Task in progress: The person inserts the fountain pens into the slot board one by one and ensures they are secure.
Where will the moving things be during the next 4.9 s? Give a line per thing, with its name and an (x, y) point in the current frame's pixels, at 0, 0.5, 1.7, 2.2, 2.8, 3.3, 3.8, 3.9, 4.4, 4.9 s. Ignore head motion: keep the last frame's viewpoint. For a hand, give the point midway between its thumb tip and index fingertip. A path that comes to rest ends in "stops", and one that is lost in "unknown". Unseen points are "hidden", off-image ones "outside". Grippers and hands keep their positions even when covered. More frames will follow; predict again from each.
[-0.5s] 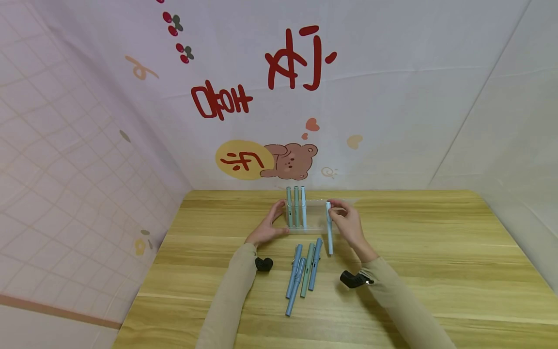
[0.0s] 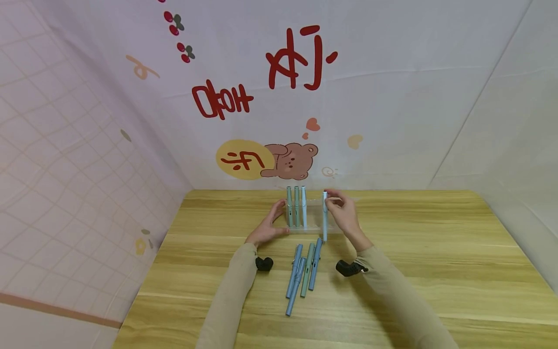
light blue fountain pen: (325, 216) (317, 207) (313, 208) stops
right hand: (327, 195) (321, 187) (314, 190) (313, 189) (316, 191) (323, 196) (321, 210) (320, 213) (317, 232) (319, 241)

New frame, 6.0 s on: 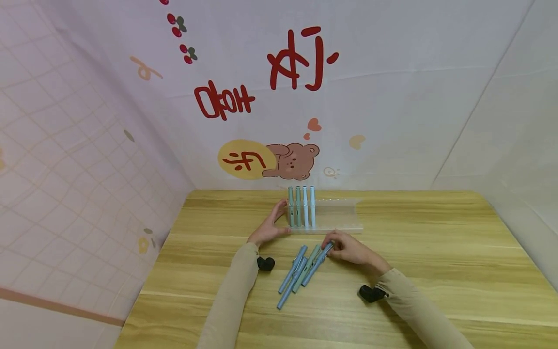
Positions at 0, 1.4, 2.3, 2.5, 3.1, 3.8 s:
blue fountain pen: (317, 265) (325, 241) (326, 220) (325, 215) (324, 205) (322, 207)
right hand: (326, 253) (334, 222) (333, 204) (331, 199) (328, 190) (323, 193)

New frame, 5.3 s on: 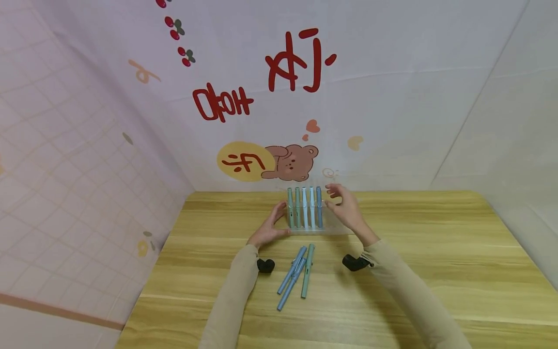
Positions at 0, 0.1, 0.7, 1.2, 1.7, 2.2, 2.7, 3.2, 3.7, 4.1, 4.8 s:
green fountain pen: (308, 271) (308, 271) (308, 271) (308, 271) (307, 273) (304, 271) (308, 261) (319, 249) (323, 240) (330, 230) (332, 214)
right hand: (327, 195) (327, 198) (320, 231) (314, 244) (312, 251) (317, 254) (321, 243) (329, 228) (336, 222) (339, 210) (339, 194)

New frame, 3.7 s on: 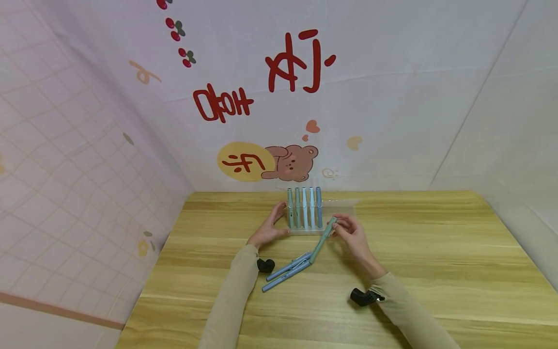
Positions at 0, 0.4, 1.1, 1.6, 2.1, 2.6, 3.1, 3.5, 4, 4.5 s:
green fountain pen: (323, 240) (329, 230) (332, 214) (330, 207) stops
right hand: (336, 222) (338, 210) (339, 194) (336, 190) (333, 194) (329, 192) (328, 192) (328, 192) (328, 192) (332, 197)

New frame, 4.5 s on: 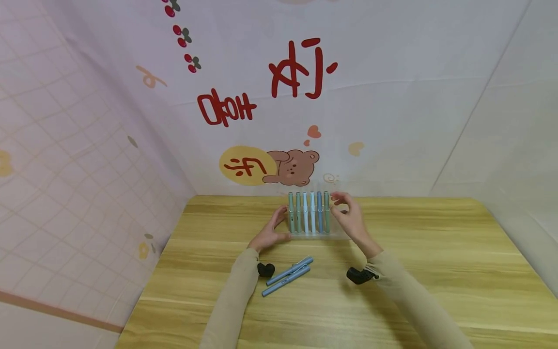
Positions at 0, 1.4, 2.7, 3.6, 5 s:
blue fountain pen: (289, 270) (290, 271) (306, 257) (337, 244) (340, 213)
right hand: (332, 201) (309, 262) (323, 247) (337, 219) (343, 192)

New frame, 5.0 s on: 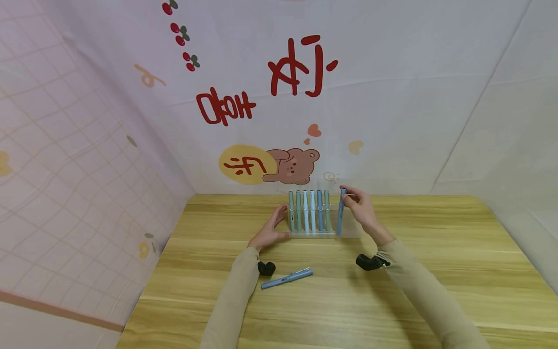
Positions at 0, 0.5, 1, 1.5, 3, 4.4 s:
right hand: (343, 191) (342, 190) (336, 195) (336, 194) (322, 235) (306, 273)

